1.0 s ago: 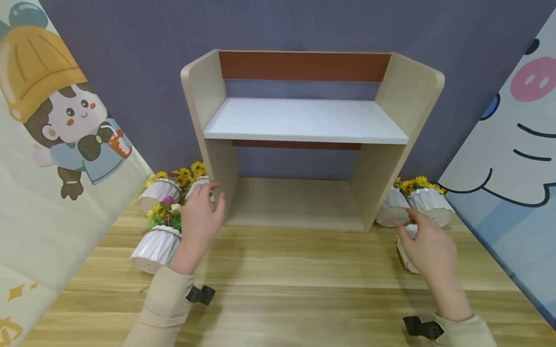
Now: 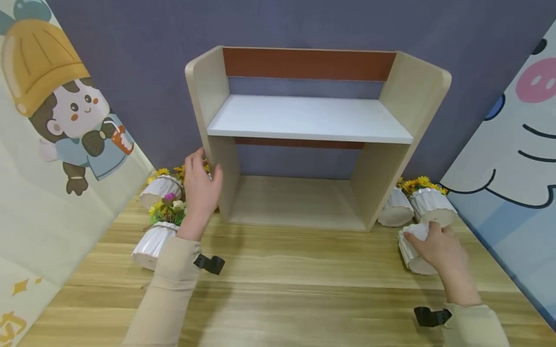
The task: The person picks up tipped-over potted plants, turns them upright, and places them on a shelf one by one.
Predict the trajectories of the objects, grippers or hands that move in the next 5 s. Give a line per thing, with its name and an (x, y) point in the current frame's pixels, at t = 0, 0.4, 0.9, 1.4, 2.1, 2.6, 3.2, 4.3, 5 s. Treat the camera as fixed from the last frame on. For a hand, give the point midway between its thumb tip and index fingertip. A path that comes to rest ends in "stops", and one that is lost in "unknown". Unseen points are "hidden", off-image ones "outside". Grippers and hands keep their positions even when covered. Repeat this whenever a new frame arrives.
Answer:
white pot with red succulent: (418, 248) (418, 248) (418, 248) (412, 243) (410, 242) (406, 244) (405, 246) (376, 216) (344, 182)
right hand: (424, 229) (422, 230) (419, 234) (419, 232) (425, 238) (421, 238) (414, 234) (381, 201) (349, 167)

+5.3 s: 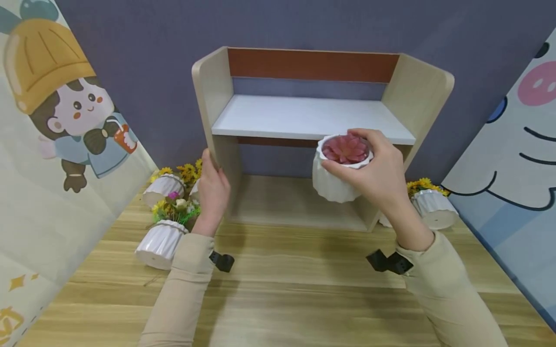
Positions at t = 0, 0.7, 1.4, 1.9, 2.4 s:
white pot with red succulent: (341, 169) (305, 129) (284, 114) (273, 105) (263, 101)
right hand: (341, 147) (307, 100) (282, 85) (270, 76) (260, 71)

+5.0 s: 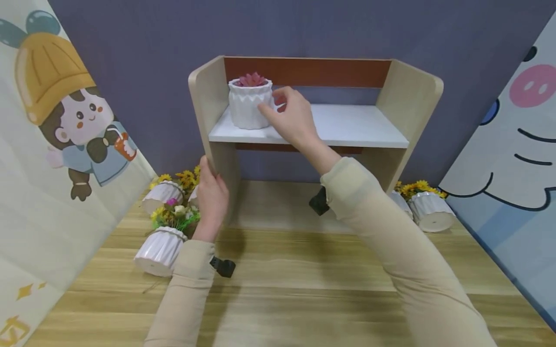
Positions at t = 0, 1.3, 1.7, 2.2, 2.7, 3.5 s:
right hand: (269, 98) (304, 137) (312, 149) (331, 162) (360, 177) (402, 193)

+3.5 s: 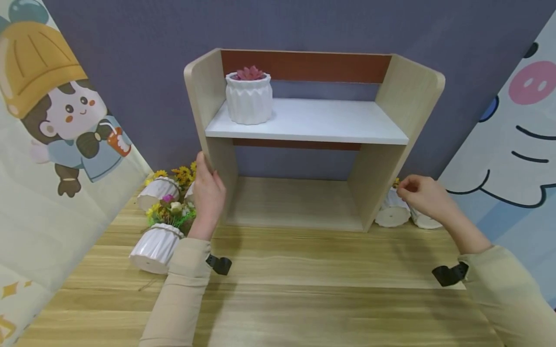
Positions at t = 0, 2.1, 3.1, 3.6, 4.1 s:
white pot with yellow flowers: (393, 207) hidden (398, 213) (401, 221) (403, 228)

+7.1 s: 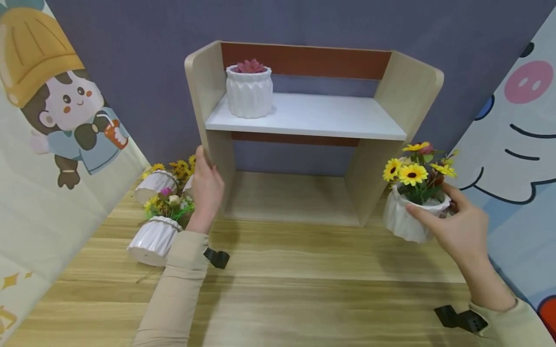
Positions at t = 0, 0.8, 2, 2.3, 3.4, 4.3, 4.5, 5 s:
white pot with yellow flowers: (414, 209) (390, 171) (355, 115) (340, 110) (304, 94) (297, 91) stops
right hand: (432, 195) (406, 158) (364, 90) (347, 84) (313, 66) (310, 70) (314, 76) (333, 96)

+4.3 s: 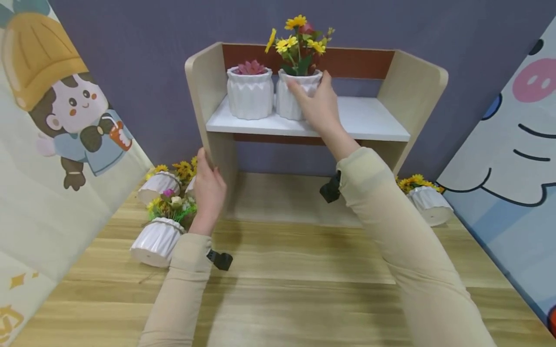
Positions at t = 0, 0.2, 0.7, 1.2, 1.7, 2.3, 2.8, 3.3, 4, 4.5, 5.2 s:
white pot with yellow flowers: (429, 203) (429, 203) (429, 203) (429, 203) (429, 203) (429, 203) (429, 203) (429, 203) (420, 206) (419, 204) (415, 203)
right hand: (310, 71) (315, 76) (334, 96) (354, 115) (374, 143) (409, 160) (428, 168) (428, 178) (419, 186) (417, 193) (416, 200)

